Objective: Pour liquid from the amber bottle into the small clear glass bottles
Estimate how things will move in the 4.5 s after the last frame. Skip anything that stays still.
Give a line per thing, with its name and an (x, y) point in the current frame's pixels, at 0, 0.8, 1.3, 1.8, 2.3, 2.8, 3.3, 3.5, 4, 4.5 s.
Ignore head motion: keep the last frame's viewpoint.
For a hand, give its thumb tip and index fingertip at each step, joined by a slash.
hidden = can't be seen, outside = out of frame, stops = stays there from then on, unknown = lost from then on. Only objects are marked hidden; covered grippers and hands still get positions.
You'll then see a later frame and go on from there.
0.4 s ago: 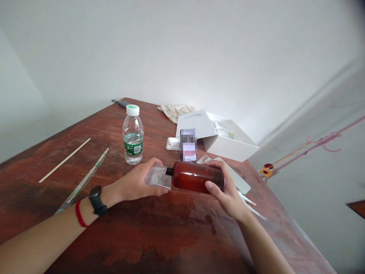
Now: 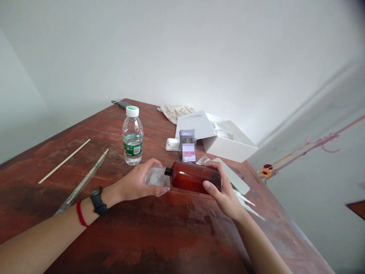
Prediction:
amber bottle: (194, 177) (193, 176) (190, 176) (211, 165) (231, 160) (240, 156) (237, 155) stops
square clear glass bottle: (158, 178) (157, 178) (158, 177) (157, 172) (156, 171) (151, 171) (152, 172) (150, 168) stops
faceted clear glass bottle: (204, 161) (204, 161) (204, 161) (204, 161) (204, 161) (204, 161) (204, 161) (204, 161) (204, 161) (219, 168)
left hand: (167, 191)/(162, 170) (167, 188)/(161, 169) (165, 185)/(161, 167) (166, 183)/(159, 164) (165, 179)/(158, 163) (162, 181)/(153, 162) (165, 173)/(160, 150) (192, 188)/(195, 169) (210, 177)/(211, 161) (209, 172)/(209, 158)
right hand: (202, 180)/(204, 168) (201, 178)/(202, 168) (203, 179)/(201, 171) (228, 167)/(210, 165) (246, 159)/(220, 159) (257, 158)/(231, 158) (250, 160)/(234, 155) stops

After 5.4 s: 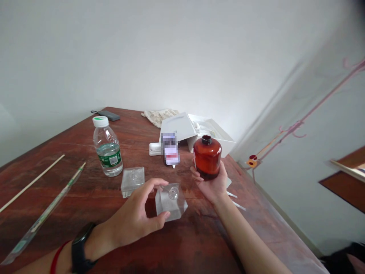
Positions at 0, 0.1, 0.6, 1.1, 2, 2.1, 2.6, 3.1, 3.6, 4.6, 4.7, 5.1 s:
amber bottle: (207, 158) (207, 158) (206, 159) (206, 159) (200, 163) (200, 163) (200, 162) (195, 161) (194, 159) (189, 168) (189, 169) (189, 171)
faceted clear glass bottle: (171, 202) (171, 201) (166, 197) (161, 185) (159, 191) (159, 191) (161, 188) stops
left hand: (167, 214)/(168, 186) (166, 209)/(167, 183) (162, 207)/(166, 182) (158, 193)/(160, 174) (150, 200)/(159, 179) (150, 200)/(159, 179) (158, 204)/(157, 176) (158, 195)/(158, 166) (159, 201)/(160, 170) (159, 195)/(159, 166) stops
right hand: (213, 156)/(201, 156) (212, 157)/(200, 157) (210, 158)/(200, 158) (211, 157)/(200, 157) (206, 158)/(198, 161) (208, 158)/(199, 161) (207, 158)/(199, 162) (204, 158)/(194, 159) (205, 161)/(196, 160) (199, 160)/(191, 159) stops

